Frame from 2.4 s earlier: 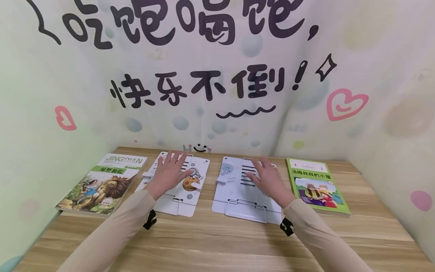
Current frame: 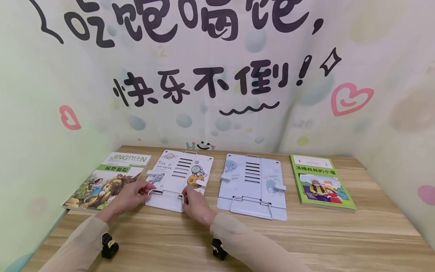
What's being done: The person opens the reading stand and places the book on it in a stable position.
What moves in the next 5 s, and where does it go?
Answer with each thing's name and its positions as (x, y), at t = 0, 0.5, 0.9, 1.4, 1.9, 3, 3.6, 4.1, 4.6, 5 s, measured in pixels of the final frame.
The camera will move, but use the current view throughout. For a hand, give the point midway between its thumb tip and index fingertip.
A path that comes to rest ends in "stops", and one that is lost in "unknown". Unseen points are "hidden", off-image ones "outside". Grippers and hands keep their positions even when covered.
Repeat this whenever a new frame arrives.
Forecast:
left hand: (152, 193) (149, 195) (147, 199) (146, 201) (150, 198) (152, 164) stops
right hand: (184, 200) (181, 201) (179, 204) (178, 205) (196, 189) (204, 176) (204, 176) (205, 176) stops

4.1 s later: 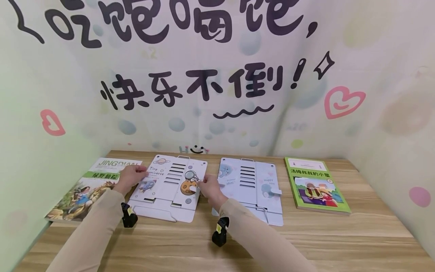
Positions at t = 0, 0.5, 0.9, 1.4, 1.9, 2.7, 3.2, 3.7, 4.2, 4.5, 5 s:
white astronaut-print book stand: (170, 187) (170, 185) (170, 183) (169, 180) (168, 179) stops
left hand: (146, 172) (146, 171) (145, 171) (144, 168) (142, 167) (138, 167) (137, 169) (133, 163) (156, 144) (180, 140) (193, 149)

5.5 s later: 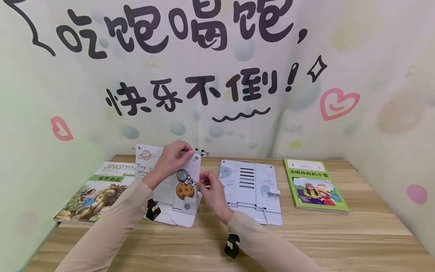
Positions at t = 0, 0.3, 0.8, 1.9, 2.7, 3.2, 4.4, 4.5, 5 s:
white astronaut-print book stand: (167, 181) (165, 183) (161, 190) (152, 209) (156, 207) (163, 201) (167, 198) stops
left hand: (192, 152) (191, 156) (186, 171) (168, 202) (171, 197) (176, 188) (177, 189) (176, 189) (173, 186)
right hand: (198, 180) (206, 175) (205, 176) (207, 197) (206, 191) (216, 192) (194, 202) (191, 206) (187, 210)

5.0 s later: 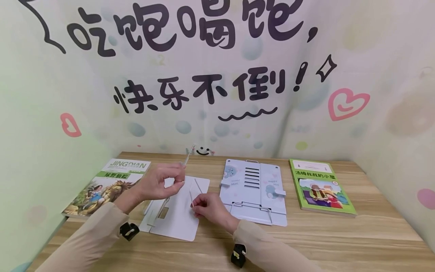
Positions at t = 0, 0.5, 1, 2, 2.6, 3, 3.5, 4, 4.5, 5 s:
white astronaut-print book stand: (172, 196) (172, 197) (172, 197) (172, 197) (173, 195) (174, 194) (175, 193) (174, 191) (177, 186) (178, 175)
left hand: (180, 184) (180, 185) (181, 185) (182, 187) (183, 166) (180, 150) (191, 156) (188, 154) (179, 148) (163, 149)
right hand: (192, 208) (192, 212) (191, 213) (192, 213) (191, 216) (176, 228) (162, 217) (163, 214) (179, 203) (199, 184)

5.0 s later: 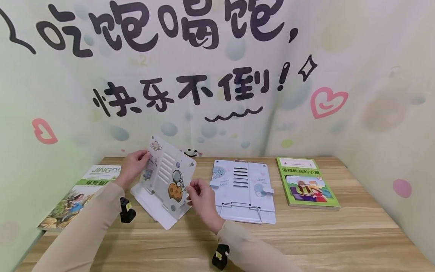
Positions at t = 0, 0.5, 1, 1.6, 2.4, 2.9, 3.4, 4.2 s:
green and white book with lion cover: (89, 195) (89, 195) (89, 195) (89, 195) (90, 197) (91, 196) (94, 197) (88, 205)
left hand: (148, 152) (140, 156) (136, 159) (134, 161) (70, 187) (66, 195) (70, 203) unknown
right hand: (187, 187) (193, 175) (195, 169) (195, 167) (131, 214) (119, 218) (108, 225) (105, 233)

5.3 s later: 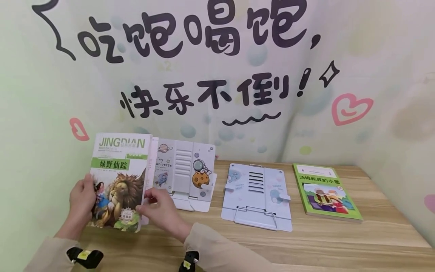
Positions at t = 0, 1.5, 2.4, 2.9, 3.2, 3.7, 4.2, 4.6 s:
green and white book with lion cover: (120, 181) (179, 143) (181, 157) (180, 165) stops
left hand: (92, 180) (152, 143) (155, 155) (155, 163) (156, 164) (155, 158) (188, 162) (218, 181)
right hand: (138, 204) (203, 160) (202, 172) (201, 179) (202, 181) (215, 177) (252, 181) (272, 189)

